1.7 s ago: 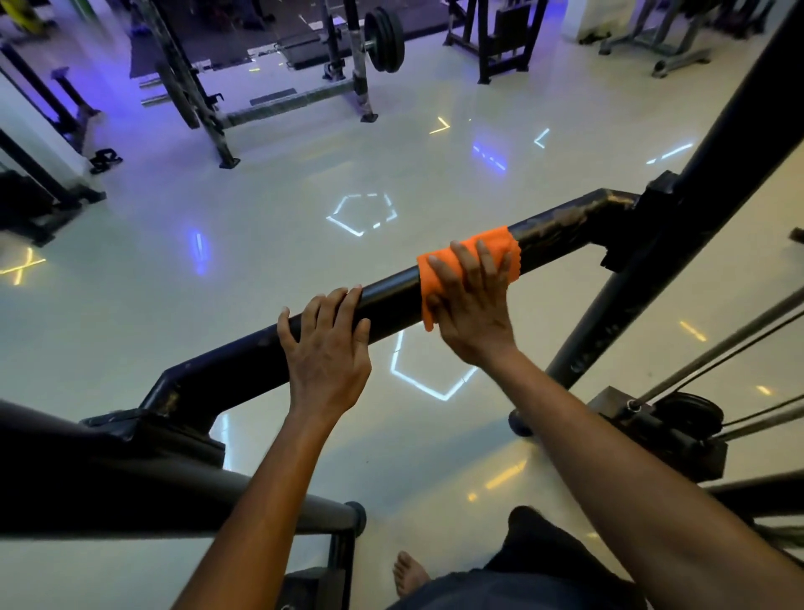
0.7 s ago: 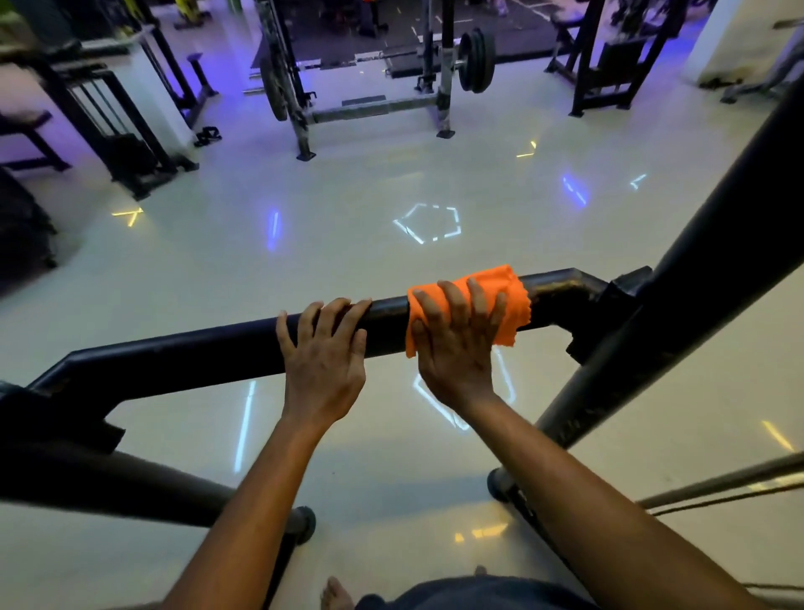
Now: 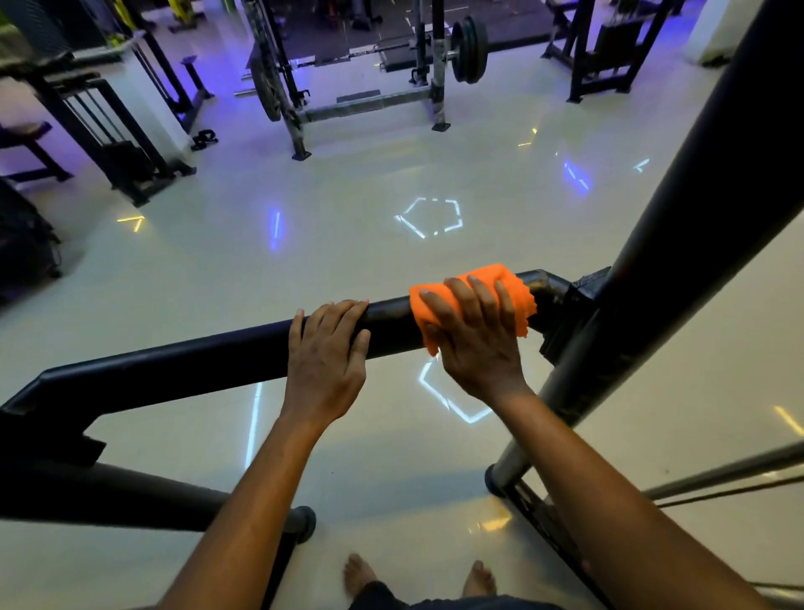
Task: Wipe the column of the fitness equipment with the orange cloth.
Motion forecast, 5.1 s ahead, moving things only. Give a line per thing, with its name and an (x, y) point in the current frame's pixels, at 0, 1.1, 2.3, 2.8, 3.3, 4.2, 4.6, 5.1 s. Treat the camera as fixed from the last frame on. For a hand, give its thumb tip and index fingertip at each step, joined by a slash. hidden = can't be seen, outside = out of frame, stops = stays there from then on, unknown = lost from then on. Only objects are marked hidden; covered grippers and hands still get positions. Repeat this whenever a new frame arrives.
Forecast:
orange cloth: (472, 302) (500, 301) (509, 323) (511, 290) (505, 315) (513, 286) (507, 300) (508, 299)
left hand: (359, 332)/(361, 303) (402, 319)/(407, 293) (428, 314)/(432, 286) stops
right hand: (438, 318)/(433, 286) (463, 305)/(468, 276) (477, 345)/(501, 303) (471, 296)/(476, 274) (466, 334)/(499, 293) (470, 286)/(471, 266) (478, 317)/(489, 279) (484, 308)/(495, 281)

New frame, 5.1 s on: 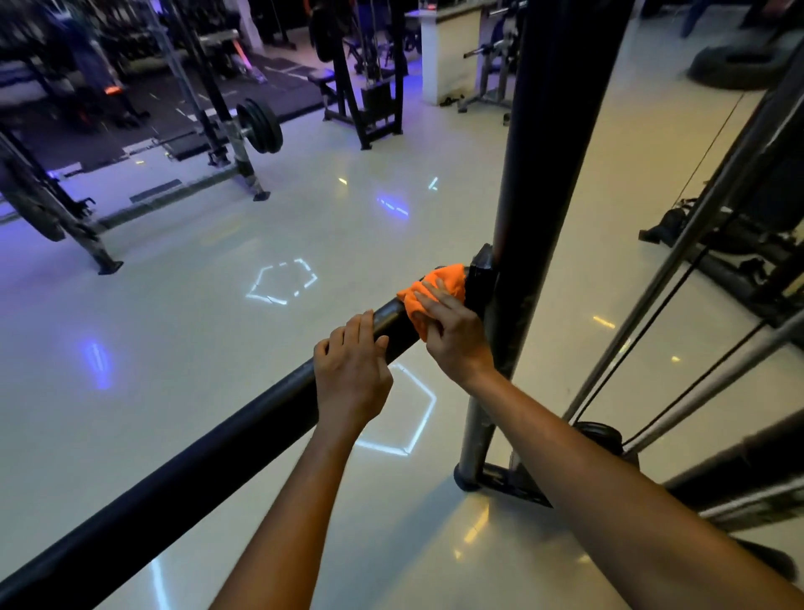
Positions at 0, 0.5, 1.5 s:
orange cloth: (433, 294) (557, 267) hidden
left hand: (379, 340)/(365, 318) (469, 316)/(458, 282) unknown
right hand: (419, 310)/(416, 286) (544, 281)/(538, 243) unknown

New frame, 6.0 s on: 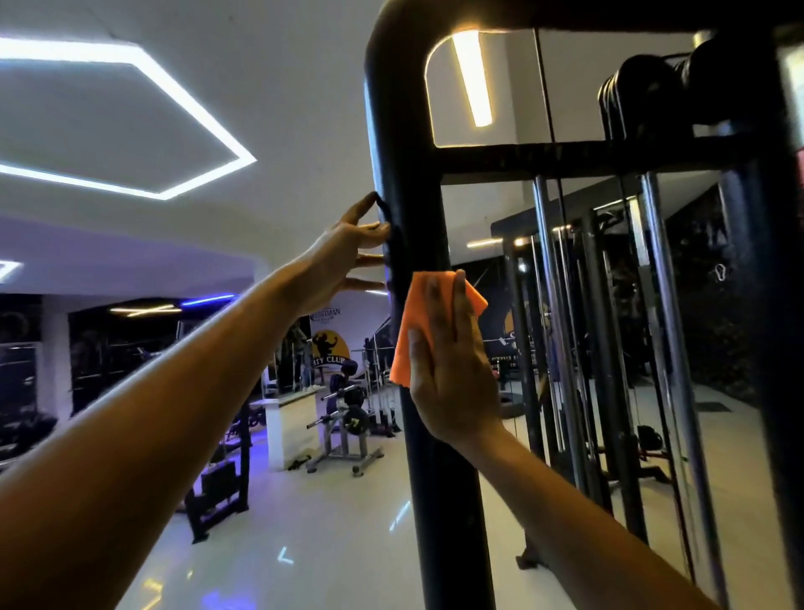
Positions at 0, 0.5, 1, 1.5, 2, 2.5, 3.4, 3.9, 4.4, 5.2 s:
orange cloth: (432, 321) (438, 381) (439, 378) (438, 359) (436, 412) (440, 433) (457, 533) (457, 570) outside outside
left hand: (390, 232)/(382, 201) (396, 272)/(381, 247) (392, 292)/(392, 273) (387, 287)/(395, 276) (402, 336)/(396, 316) (401, 376)/(407, 359) (412, 467)/(410, 437) (411, 486)/(411, 452) (420, 537)/(416, 499) (426, 574)/(422, 534)
right hand: (411, 331)/(434, 275) (416, 395)/(440, 342) (401, 394)/(420, 341) (396, 374)/(409, 322) (413, 414)/(428, 365) (423, 441)/(444, 391) (443, 544)/(466, 484) (435, 585)/(461, 523) outside/(480, 581) outside

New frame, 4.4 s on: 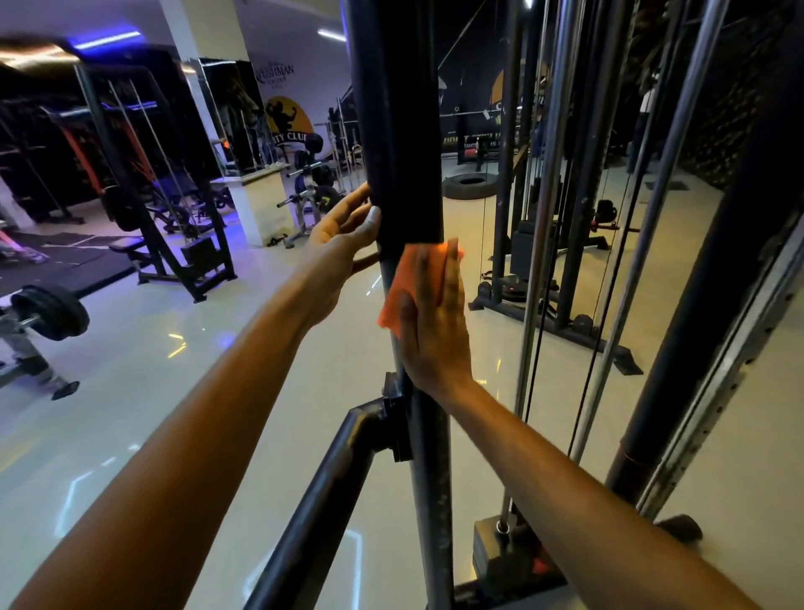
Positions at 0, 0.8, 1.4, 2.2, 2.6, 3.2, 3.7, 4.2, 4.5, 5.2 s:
orange cloth: (417, 280) (421, 323) (426, 361) (436, 327) (443, 375) (432, 378) (436, 418) (441, 464) (440, 471) (442, 517)
left hand: (377, 221)/(375, 193) (383, 253)/(380, 227) (386, 281)/(379, 252) (391, 314)/(385, 293) (399, 321)/(387, 298) (403, 362)/(392, 336) (419, 397)/(399, 358) (410, 433)/(403, 402) (410, 447)/(418, 424) (426, 470)/(417, 440)
right hand: (397, 296)/(433, 245) (393, 348)/(428, 298) (405, 381)/(443, 334) (415, 348)/(453, 296) (427, 388)/(453, 337) (416, 393)/(448, 346) (422, 434)/(445, 391) (429, 479)/(445, 448) (430, 475)/(448, 451) (432, 521)/(447, 505)

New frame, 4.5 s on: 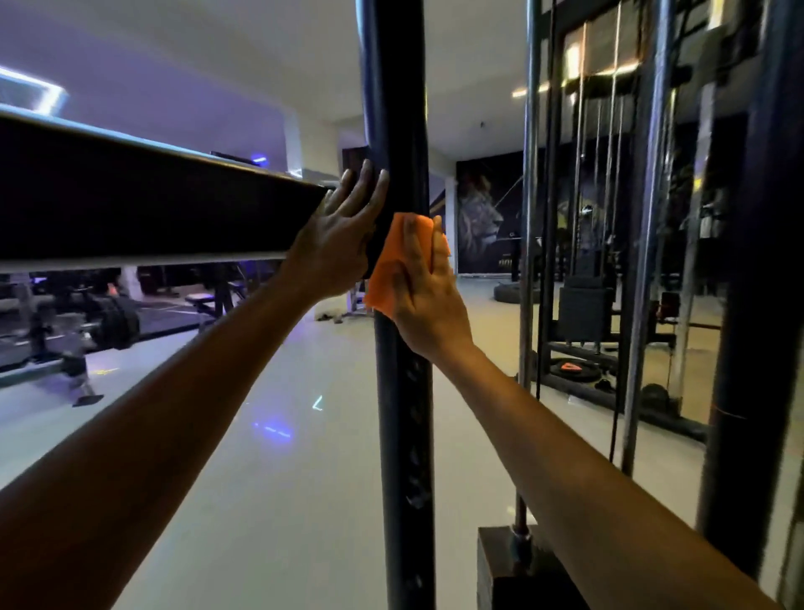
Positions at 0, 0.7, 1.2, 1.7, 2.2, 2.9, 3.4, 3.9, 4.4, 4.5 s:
orange cloth: (404, 260) (408, 380) (406, 399) (409, 399) (411, 437) (405, 442) (404, 473) (408, 513) (407, 554) (407, 558)
left hand: (368, 222)/(379, 173) (386, 267)/(377, 210) (378, 298)/(375, 239) (380, 318)/(380, 260) (386, 337)/(374, 316) (380, 381)/(382, 367) (381, 411)/(385, 398) (384, 428)/(386, 408) (386, 471)/(389, 451) (386, 475)/(388, 457)
right hand: (390, 268)/(416, 216) (393, 396)/(414, 347) (399, 407)/(425, 361) (398, 410)/(428, 358) (399, 448)/(426, 401) (394, 454)/(427, 411) (392, 486)/(428, 445) (396, 524)/(426, 480) (400, 568)/(425, 525) (399, 571)/(424, 528)

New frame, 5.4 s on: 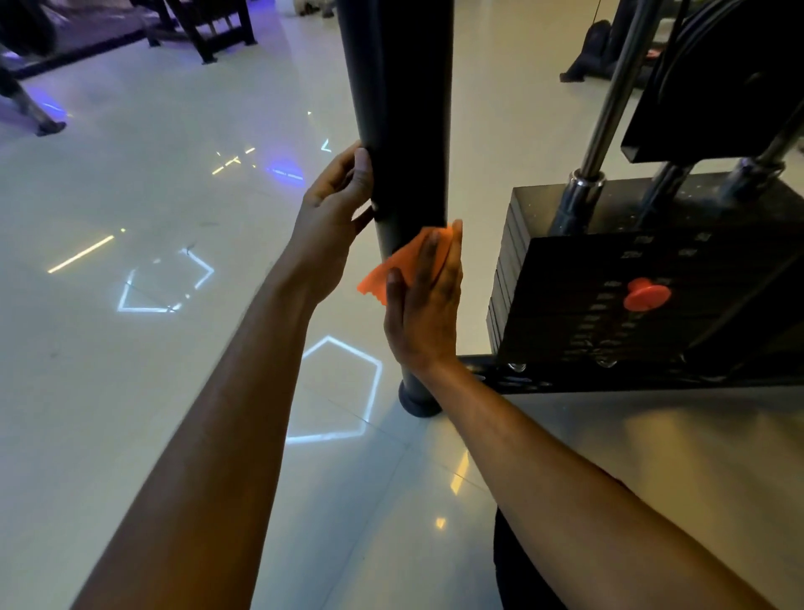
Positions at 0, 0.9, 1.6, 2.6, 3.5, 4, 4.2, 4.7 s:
orange cloth: (407, 264) (411, 288) (419, 317) (417, 342) (421, 352) stops
left hand: (368, 159)/(382, 151) (376, 225)/(382, 207) (382, 255)/(388, 238) (389, 290)/(398, 280) (396, 306)/(406, 295) (396, 316)/(404, 303) (397, 321)/(406, 311) (400, 327)/(414, 320)
right hand: (391, 272)/(440, 227) (396, 297)/(432, 251) (404, 329)/(439, 288) (402, 348)/(438, 314) (402, 364)/(440, 330) (406, 365)/(435, 336) (409, 356)/(439, 325) (411, 358)/(447, 332)

